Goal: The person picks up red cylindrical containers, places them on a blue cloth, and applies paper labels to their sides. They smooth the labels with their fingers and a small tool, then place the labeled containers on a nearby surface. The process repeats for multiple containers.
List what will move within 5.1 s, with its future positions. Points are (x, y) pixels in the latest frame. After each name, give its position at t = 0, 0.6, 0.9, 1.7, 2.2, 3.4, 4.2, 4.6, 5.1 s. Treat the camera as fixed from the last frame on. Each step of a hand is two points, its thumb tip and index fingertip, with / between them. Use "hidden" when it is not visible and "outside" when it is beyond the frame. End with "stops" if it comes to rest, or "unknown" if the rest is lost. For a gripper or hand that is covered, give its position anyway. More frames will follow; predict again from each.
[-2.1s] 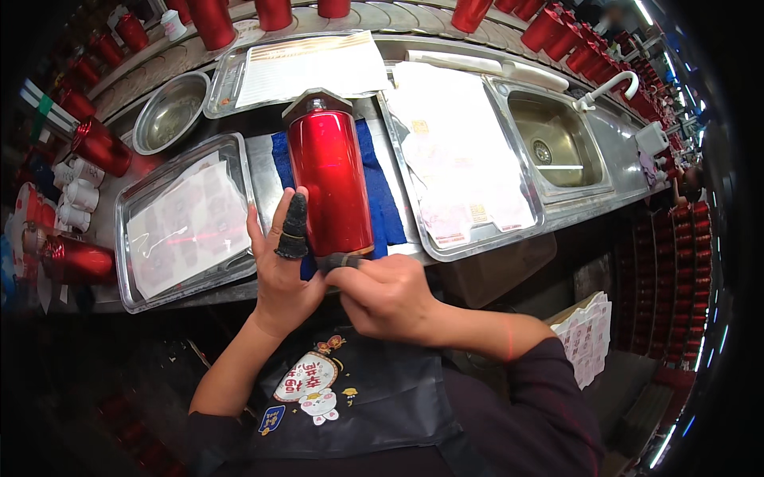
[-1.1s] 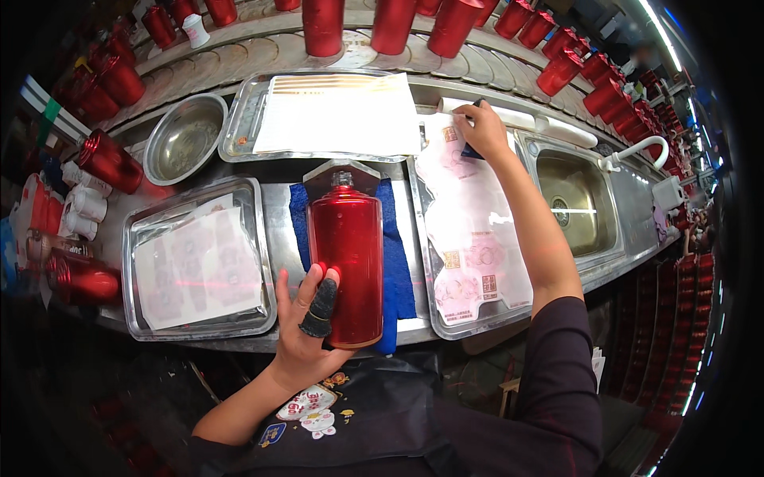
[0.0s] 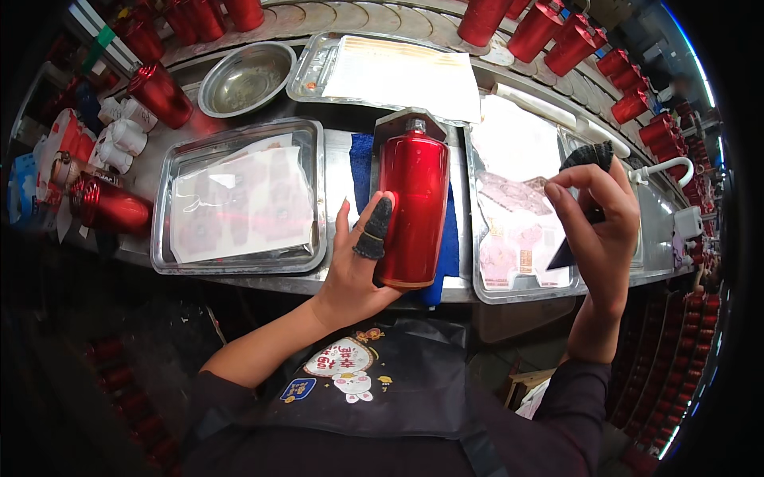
small dark blue squeegee: (565, 253) (461, 219) hidden hidden hidden (425, 147) (409, 270) (416, 302) (455, 235)
decal label with square gold emblem: (513, 193) (413, 215) (415, 217) (414, 215) (411, 215) (415, 220) (416, 216) (416, 216) (403, 215)
left hand: (417, 284)/(391, 200) (408, 234)/(373, 174) (404, 238)/(374, 180) (403, 239)/(375, 182) (401, 240)/(375, 181) (413, 265)/(372, 182) (385, 253)/(351, 183) (382, 289)/(359, 195) (406, 272)/(377, 193)
right hand: (552, 188)/(559, 182) (436, 168)/(437, 150) (427, 247)/(435, 182) (420, 249)/(431, 180) (427, 245)/(426, 189) (426, 147)/(432, 131) (418, 268)/(422, 274) (419, 295)/(424, 292) (460, 222)/(469, 221)

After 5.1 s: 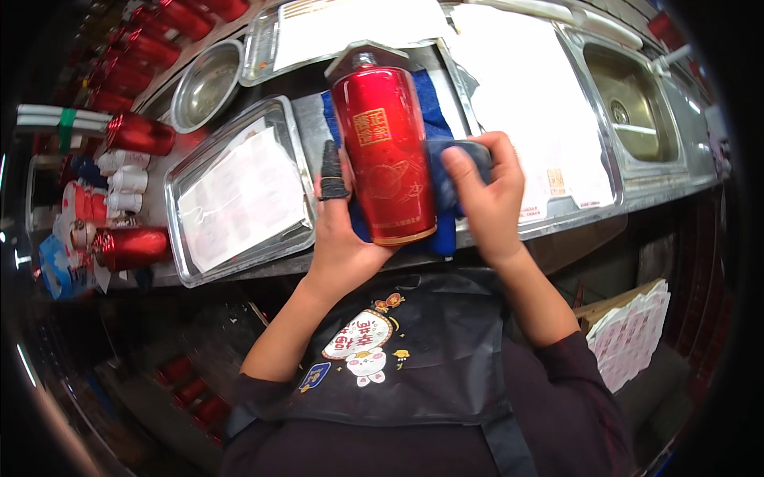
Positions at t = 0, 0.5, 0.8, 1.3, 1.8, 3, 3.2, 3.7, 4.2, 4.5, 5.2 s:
red bottle with square gold emblem: (383, 153) (387, 152) (391, 149) (392, 148) (396, 148) (425, 126) (435, 104) (276, 339) outside outside outside
small dark blue squeegee: (454, 171) (430, 225) (437, 167) (418, 223) (416, 248) (512, 190) (456, 174) hidden hidden hidden (376, 301)
decal label with square gold emblem: (386, 163) (408, 159) (416, 152) (408, 158) (406, 159) (414, 131) (427, 109) (290, 363) hidden hidden hidden
left hand: (415, 225)/(354, 149) (421, 223)/(373, 153) (428, 221)/(373, 150) (417, 216)/(359, 150) (419, 229)/(354, 148) (347, 53)/(350, 77) (378, 35)/(372, 49) (219, 341)/(221, 335) outside outside (193, 430)/(194, 428)
right hand: (455, 153)/(467, 150) (420, 220)/(428, 213) (429, 182)/(425, 168) (425, 231)/(409, 222) (426, 246)/(420, 234) (503, 163)/(495, 147) (432, 202)/(442, 128) (373, 275)/(292, 251) (285, 241)/(230, 229) (302, 155)/(260, 142) (302, 274)/(261, 233)

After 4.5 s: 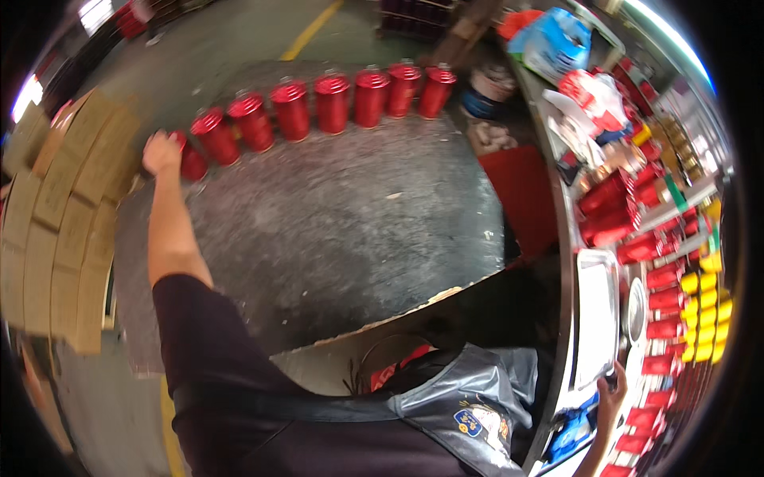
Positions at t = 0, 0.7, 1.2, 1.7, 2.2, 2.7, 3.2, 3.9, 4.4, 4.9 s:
red bottle with square gold emblem: (187, 159) (219, 158) hidden hidden hidden hidden hidden hidden hidden hidden
red bottle with large gold characters: (641, 248) (641, 248) (630, 239) (658, 274) (595, 435) (592, 431) (597, 427) (609, 425) stops
small dark blue squeegee: hidden (583, 443) outside (559, 476) (558, 473) (556, 470) (555, 467) outside outside outside
translucent white cover sheet: (596, 320) (596, 320) (596, 320) (596, 320) (596, 320) (596, 320) (596, 320) (588, 321) (596, 314) (577, 432)
left hand: (173, 135)/(164, 138) (381, 89)/(374, 88) (648, 244)/(650, 209) (669, 282)/(678, 253) (621, 428)/(609, 416) (600, 438)/(596, 412) (597, 385)/(602, 368) (574, 372)/(580, 363) (627, 314)/(632, 309) (686, 362)/(694, 360)
right hand: (602, 383)/(616, 362) (598, 407)/(616, 390) outside (574, 456)/(585, 448) (556, 447)/(588, 449) (548, 444)/(579, 447) (547, 453)/(577, 446) (552, 460)/(571, 454) (556, 469)/(573, 465) (607, 419)/(635, 414)

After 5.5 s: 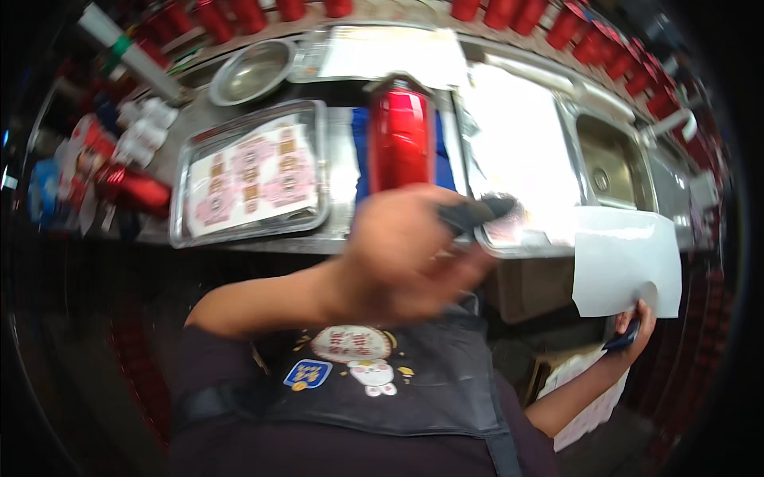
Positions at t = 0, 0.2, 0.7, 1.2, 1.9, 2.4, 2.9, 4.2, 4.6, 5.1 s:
red bottle with large gold characters: (400, 143) (400, 143) (400, 143) (411, 165) (408, 163) (405, 155) (405, 155) (405, 155) (412, 164) (411, 163)
small dark blue squeegee: (621, 340) (599, 347) (579, 302) (555, 265) (527, 268) (503, 271) (507, 268) (484, 269) (442, 278) (450, 291)
pink decal label with large gold characters: (215, 191) (215, 191) (215, 191) (215, 191) (215, 191) (215, 191) (211, 209) (397, 186) (414, 176) (416, 178)
translucent white cover sheet: (625, 262) (611, 315) hidden hidden hidden hidden hidden hidden hidden hidden
left hand: (465, 246)/(476, 213) (291, 172)/(293, 153) (259, 170)/(257, 158) (398, 188)/(363, 138) (421, 221)/(380, 155) (213, 181)/(199, 170) (216, 179)/(202, 171) (386, 138)/(389, 84) (407, 112)/(408, 98) (384, 105)/(377, 85)
right hand: (639, 302)/(635, 303) (615, 322)/(612, 329) (595, 287)/(589, 288) (552, 216)/(557, 186) (448, 259)/(466, 179) (481, 223)/(495, 173) (488, 212)/(501, 167) (468, 207)/(466, 168) (416, 237)/(457, 172) (429, 234)/(467, 168)

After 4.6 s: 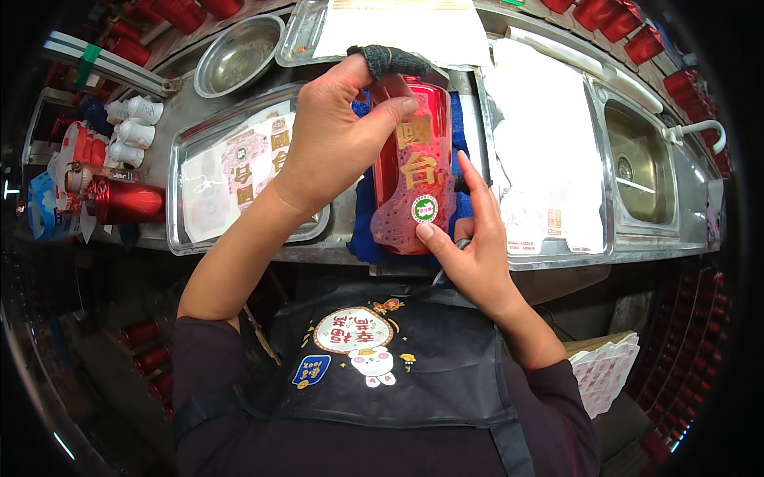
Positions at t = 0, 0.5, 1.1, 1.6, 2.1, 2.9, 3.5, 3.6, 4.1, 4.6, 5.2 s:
small dark blue squeegee: (445, 271) (452, 284) hidden hidden (473, 248) hidden hidden hidden (483, 231) (479, 215) (465, 199)
left hand: (408, 102)/(408, 85) (382, 91)/(373, 69) (397, 209)/(381, 148) (397, 198)/(386, 147) (412, 233)/(386, 161) (416, 222)/(391, 156) (402, 197)/(393, 148) (402, 197)/(392, 148) (419, 182)/(394, 154) (417, 181)/(389, 136) (415, 116)/(397, 101)
right hand: (420, 230)/(462, 158) (433, 227)/(473, 155) (423, 241)/(435, 164) (428, 188)/(430, 113) (434, 209)/(444, 118) (427, 208)/(434, 110) (426, 212)/(435, 112) (428, 213)/(435, 112) (453, 160)/(456, 128) (454, 143)/(452, 131) (438, 117)/(452, 98)

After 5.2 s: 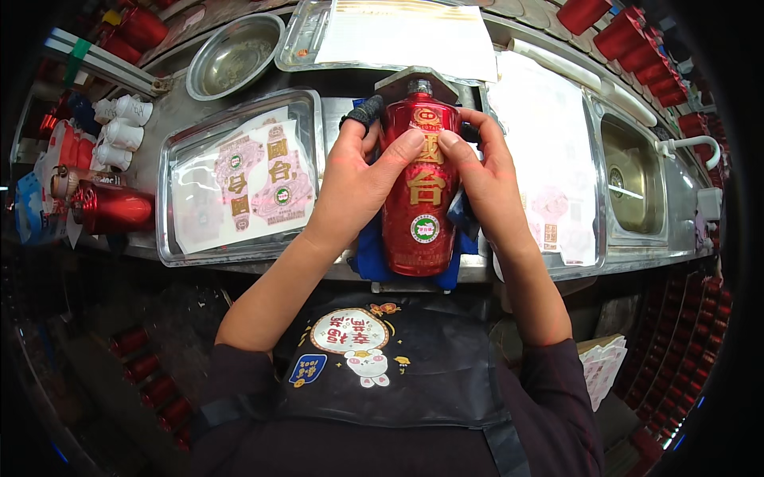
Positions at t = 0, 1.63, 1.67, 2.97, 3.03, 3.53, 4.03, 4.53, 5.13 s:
small dark blue squeegee: (462, 215) (472, 282) (472, 283) (477, 281) (479, 279) (470, 258) (469, 251) (483, 247) (503, 176)
left hand: (418, 133)/(398, 114) (403, 226)/(377, 159) (403, 226)/(378, 158) (407, 240)/(380, 157) (404, 240)/(379, 158) (413, 196)/(381, 166) (419, 190)/(380, 172) (449, 178)/(395, 137) (448, 188)/(396, 135)
right hand: (440, 133)/(452, 112) (448, 225)/(457, 172) (448, 225)/(457, 172) (443, 241)/(456, 173) (446, 230)/(454, 173) (442, 193)/(444, 169) (441, 180)/(445, 167) (461, 177)/(448, 166) (508, 162)/(501, 134)

